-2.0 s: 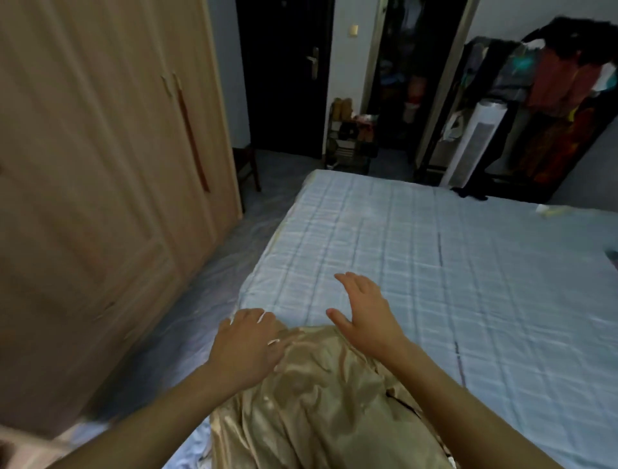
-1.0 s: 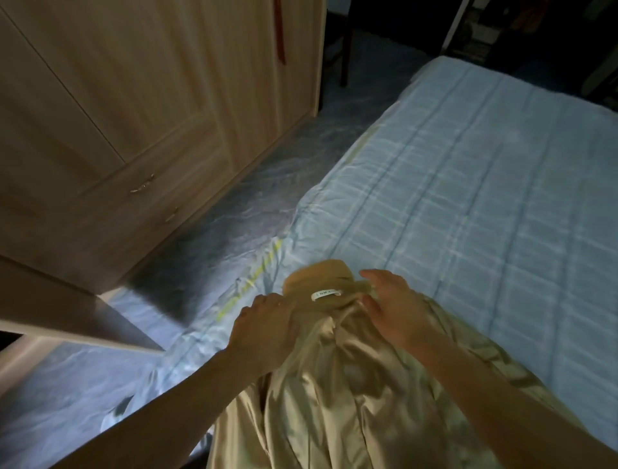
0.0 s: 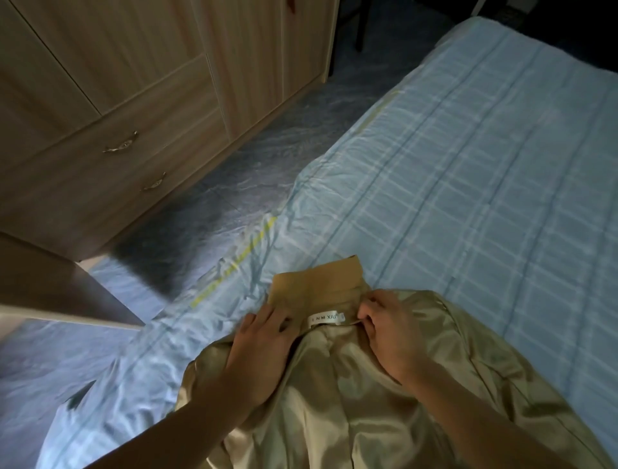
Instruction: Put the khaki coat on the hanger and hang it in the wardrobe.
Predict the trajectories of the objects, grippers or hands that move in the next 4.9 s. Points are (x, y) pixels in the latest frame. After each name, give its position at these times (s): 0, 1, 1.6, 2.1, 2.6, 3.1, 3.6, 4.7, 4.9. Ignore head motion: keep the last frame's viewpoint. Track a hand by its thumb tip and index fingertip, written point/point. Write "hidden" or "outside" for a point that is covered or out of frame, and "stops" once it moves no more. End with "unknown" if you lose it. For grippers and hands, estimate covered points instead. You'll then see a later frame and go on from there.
khaki satin-lined coat: (348, 401) (350, 408) (375, 409) hidden hidden hidden hidden hidden hidden
pink hanger: hidden (326, 269) (426, 143) hidden hidden hidden hidden hidden hidden
left hand: (285, 341)/(291, 337) (287, 335)/(294, 330) (295, 289)/(304, 291) unknown
right hand: (366, 315)/(364, 322) (370, 310)/(361, 292) (476, 265)/(478, 236) unknown

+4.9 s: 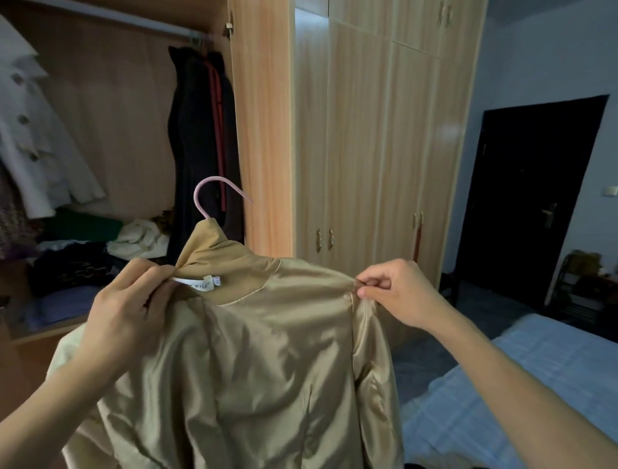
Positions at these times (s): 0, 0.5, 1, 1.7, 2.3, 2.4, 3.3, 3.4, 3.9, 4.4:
khaki satin-lined coat: (237, 372) (222, 379) (224, 379) (250, 383) (259, 400) (255, 402) (270, 389) (271, 392) (268, 400) (267, 398)
pink hanger: (198, 201) (196, 220) (180, 210) (245, 218) (271, 245) (281, 244) (326, 229) (329, 231) (310, 238) (339, 230)
left hand: (171, 276)/(179, 272) (164, 289)/(170, 286) (157, 287)/(164, 283) (209, 288)/(213, 288) (239, 311)/(234, 313) (236, 315)/(242, 300) (158, 329)/(145, 334) (158, 336)/(150, 340) (217, 313)/(214, 320) (227, 297)/(245, 294)
right hand: (358, 294)/(350, 291) (356, 275)/(350, 274) (326, 287)/(325, 285) (295, 265)/(284, 257) (263, 299)/(271, 300) (274, 293)/(275, 297) (315, 281)/(307, 272) (319, 283)/(312, 274) (300, 294)/(294, 288) (319, 288)/(314, 284)

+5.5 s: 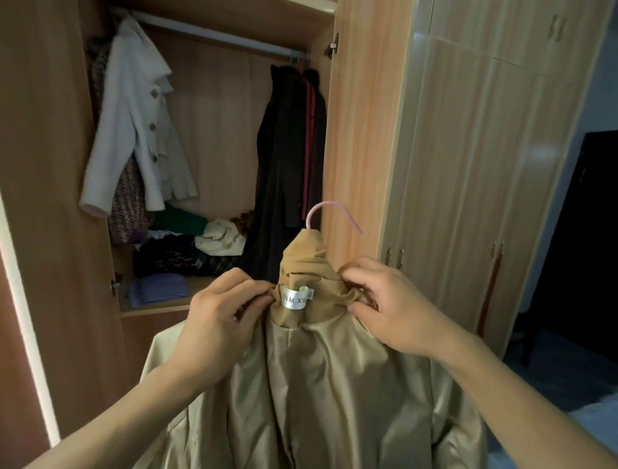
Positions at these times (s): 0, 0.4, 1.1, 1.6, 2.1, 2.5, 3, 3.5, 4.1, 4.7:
khaki satin-lined coat: (304, 392) (248, 360) (241, 255) (219, 205) (183, 176) (191, 158) (199, 134) (181, 118) (173, 93) (163, 103)
pink hanger: (310, 217) (223, 195) (248, 141) (208, 107) (179, 93) (186, 83) (184, 59) (156, 32) (145, 1) (149, 21)
left hand: (267, 293)/(275, 286) (202, 270)/(196, 266) (216, 196)/(216, 193) (186, 154)/(186, 154) (156, 130)/(156, 130) (164, 115)/(163, 114) (171, 91)/(170, 90) (147, 68)/(147, 66) (144, 39)/(142, 34) (151, 67)/(140, 51)
right hand: (349, 301)/(334, 290) (290, 274)/(292, 271) (282, 199)/(283, 198) (247, 156)/(248, 155) (213, 138)/(214, 137) (211, 124)/(214, 124) (203, 99)/(204, 100) (178, 73)/(179, 76) (165, 44)/(165, 45) (155, 63)/(158, 55)

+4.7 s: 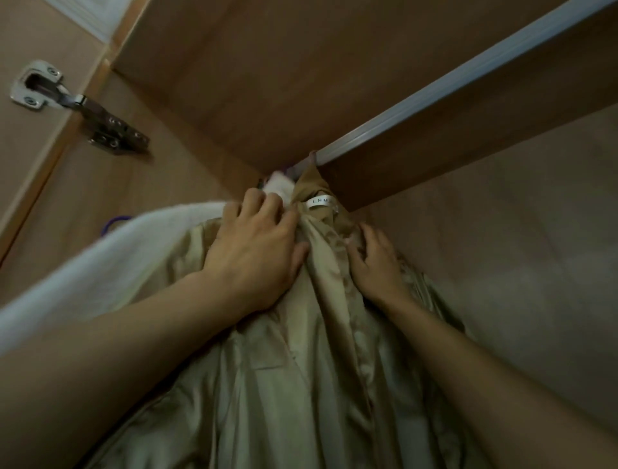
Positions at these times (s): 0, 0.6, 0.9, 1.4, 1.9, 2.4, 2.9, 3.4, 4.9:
khaki satin-lined coat: (295, 353) outside outside outside outside outside outside outside hidden
left hand: (306, 241)/(287, 218) (253, 336)/(255, 263) (282, 359)/(335, 312) outside/(284, 387) outside unknown
right hand: (345, 237)/(356, 222) (331, 298)/(354, 270) (312, 335)/(339, 285) (322, 392)/(355, 337) outside outside unknown

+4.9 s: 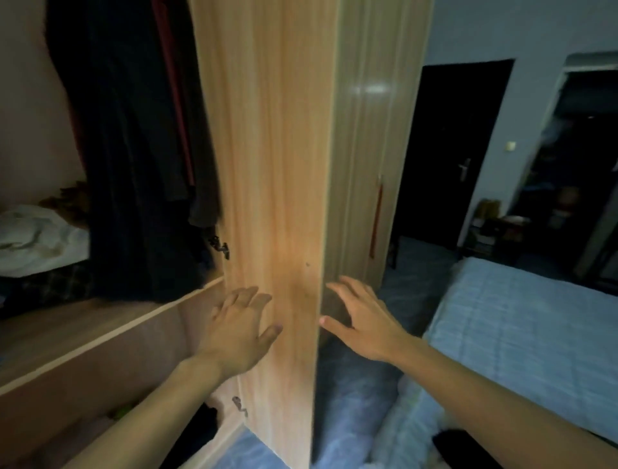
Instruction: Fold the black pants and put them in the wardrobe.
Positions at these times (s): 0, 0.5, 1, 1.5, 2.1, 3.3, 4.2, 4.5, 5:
black pants: (468, 452) (468, 452) (468, 452) (468, 452) (468, 452) outside (616, 422) (585, 378) (592, 360)
left hand: (281, 319)/(272, 290) (553, 417)/(505, 356) outside/(612, 428) (556, 411)/(540, 392) outside/(553, 452) outside outside outside outside
right hand: (320, 317)/(328, 281) (594, 401)/(594, 363) outside outside outside outside outside outside outside

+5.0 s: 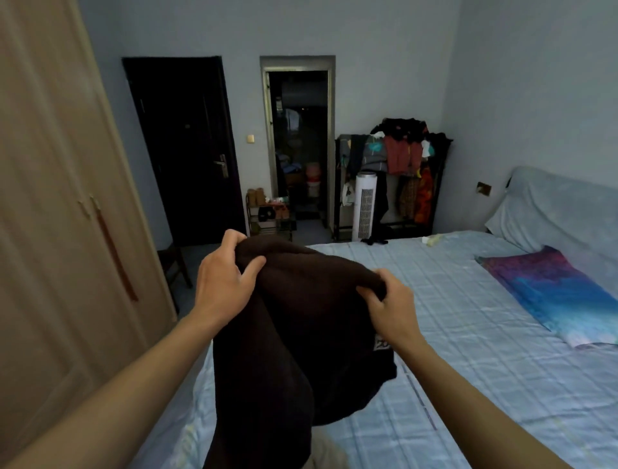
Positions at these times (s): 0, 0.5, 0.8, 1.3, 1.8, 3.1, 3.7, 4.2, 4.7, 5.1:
black pants: (295, 348) (354, 341) (363, 356) (363, 360) (330, 372) (373, 379) (321, 380) (301, 388) (315, 376) (327, 369)
left hand: (263, 257)/(248, 250) (296, 259)/(288, 248) (365, 271)/(367, 236) (346, 271)/(363, 259) (306, 275)/(324, 268) (346, 275)/(346, 268) (279, 263)/(274, 253) (244, 287)/(232, 283) (241, 315)/(270, 319) (242, 332)/(235, 325)
right hand: (359, 286)/(362, 282) (377, 234)/(376, 223) (363, 259)/(355, 239) (363, 288)/(369, 254) (341, 336)/(336, 299) (386, 315)/(389, 298) (379, 329)/(389, 337) (372, 335)/(391, 352) (391, 272)/(383, 271) (403, 257)/(395, 254)

